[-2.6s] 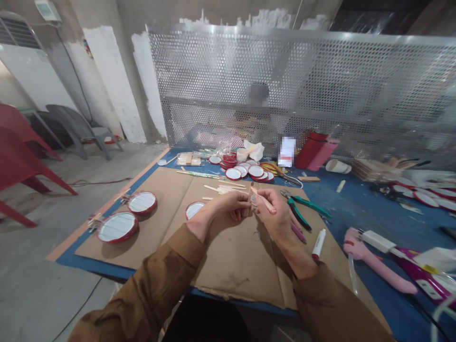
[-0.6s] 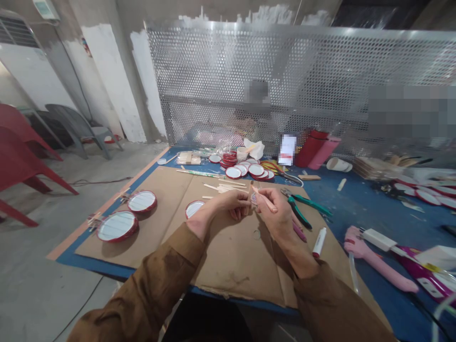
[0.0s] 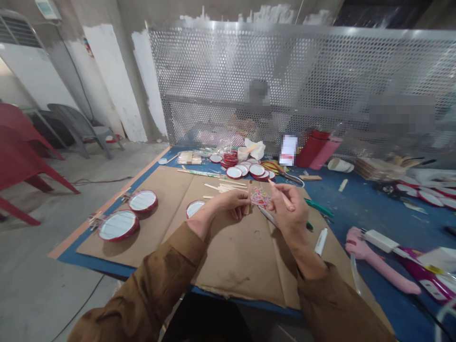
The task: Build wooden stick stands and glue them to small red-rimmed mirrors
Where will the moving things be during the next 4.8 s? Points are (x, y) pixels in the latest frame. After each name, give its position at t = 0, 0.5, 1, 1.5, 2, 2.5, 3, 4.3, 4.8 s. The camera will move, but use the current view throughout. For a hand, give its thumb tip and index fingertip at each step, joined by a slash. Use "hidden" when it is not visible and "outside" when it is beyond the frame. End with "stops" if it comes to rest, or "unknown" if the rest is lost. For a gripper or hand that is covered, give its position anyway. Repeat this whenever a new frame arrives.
peach pen-shaped tool: (284, 197) hidden hidden hidden hidden (280, 217) stops
right hand: (272, 189)/(271, 187) (278, 207)/(269, 208) (273, 199)/(268, 199) (263, 198)/(261, 201) (277, 185)/(277, 193) (292, 184)/(290, 194) (263, 209)/(266, 213) (286, 208)/(288, 213) (265, 193)/(264, 191)

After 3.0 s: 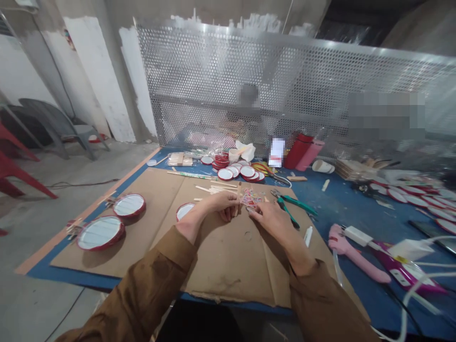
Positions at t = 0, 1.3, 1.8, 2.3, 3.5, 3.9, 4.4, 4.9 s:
right hand: (253, 210)/(257, 214) (275, 208)/(277, 213) (256, 194)/(255, 192) (252, 194)/(249, 194) (247, 195)/(246, 194) (252, 193)/(251, 193) (247, 195)/(247, 194) (246, 196)/(246, 196)

